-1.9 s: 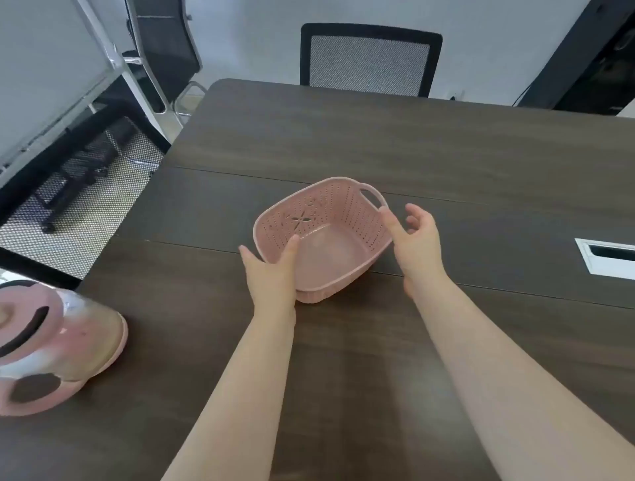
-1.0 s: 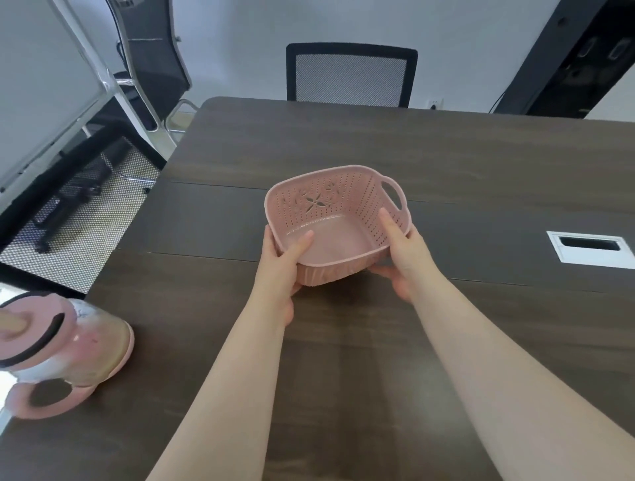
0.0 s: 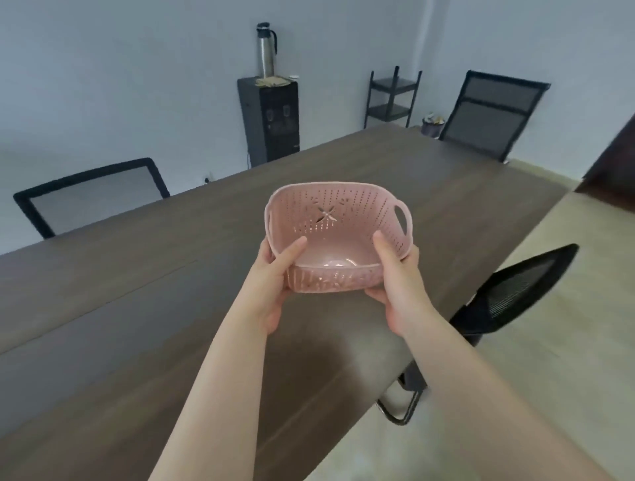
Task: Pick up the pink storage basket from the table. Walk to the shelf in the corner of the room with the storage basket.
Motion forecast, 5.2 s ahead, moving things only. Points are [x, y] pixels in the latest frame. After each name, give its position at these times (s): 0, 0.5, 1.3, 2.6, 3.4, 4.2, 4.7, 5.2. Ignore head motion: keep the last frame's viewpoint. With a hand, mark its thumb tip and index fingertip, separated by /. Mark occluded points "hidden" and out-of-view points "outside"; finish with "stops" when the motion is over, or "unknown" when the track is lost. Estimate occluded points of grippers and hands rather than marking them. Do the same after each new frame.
pink storage basket: [337, 236] [619, 266] outside outside outside outside outside outside
left hand: [307, 241]/[294, 226] [574, 239]/[554, 219] outside outside outside outside outside outside
right hand: [376, 232]/[389, 236] outside outside outside outside outside outside outside

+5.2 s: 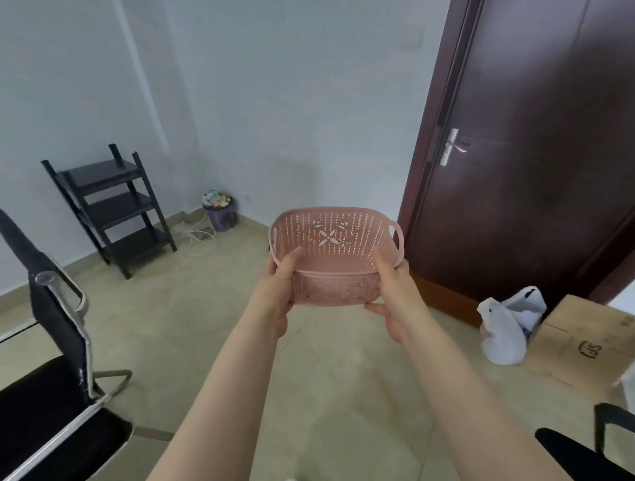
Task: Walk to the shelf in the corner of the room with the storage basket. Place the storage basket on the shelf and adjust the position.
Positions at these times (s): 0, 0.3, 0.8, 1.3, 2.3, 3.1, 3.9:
pink storage basket: [335, 256] [320, 218] [275, 167] [243, 149] [182, 127] [132, 119] [104, 112]
left hand: [302, 247]/[295, 245] [293, 211]/[288, 211] [254, 160]/[250, 161] [224, 142]/[219, 145] [167, 122]/[162, 124] [116, 114]/[111, 118] [90, 108]/[85, 113]
right hand: [377, 245]/[386, 254] [350, 207]/[361, 216] [296, 157]/[306, 168] [258, 136]/[266, 150] [196, 118]/[203, 129] [145, 112]/[152, 122] [114, 104]/[121, 112]

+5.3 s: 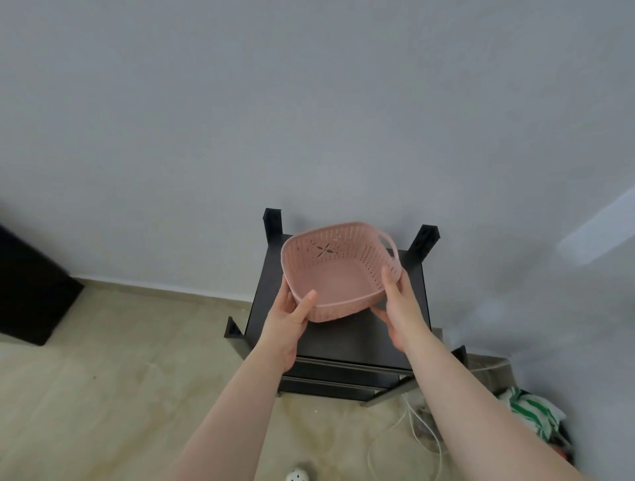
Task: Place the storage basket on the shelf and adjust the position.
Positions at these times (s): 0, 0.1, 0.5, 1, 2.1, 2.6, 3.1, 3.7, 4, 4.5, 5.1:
pink storage basket: [340, 271] [340, 271] [340, 271] [339, 268] [347, 262] [351, 256] stops
left hand: [318, 295]/[299, 269] [320, 296]/[300, 270] [325, 298]/[303, 272] [326, 299]/[301, 273] [314, 279]/[312, 264] [309, 262]/[311, 254] [309, 259]/[311, 252] [318, 264]/[317, 251] stops

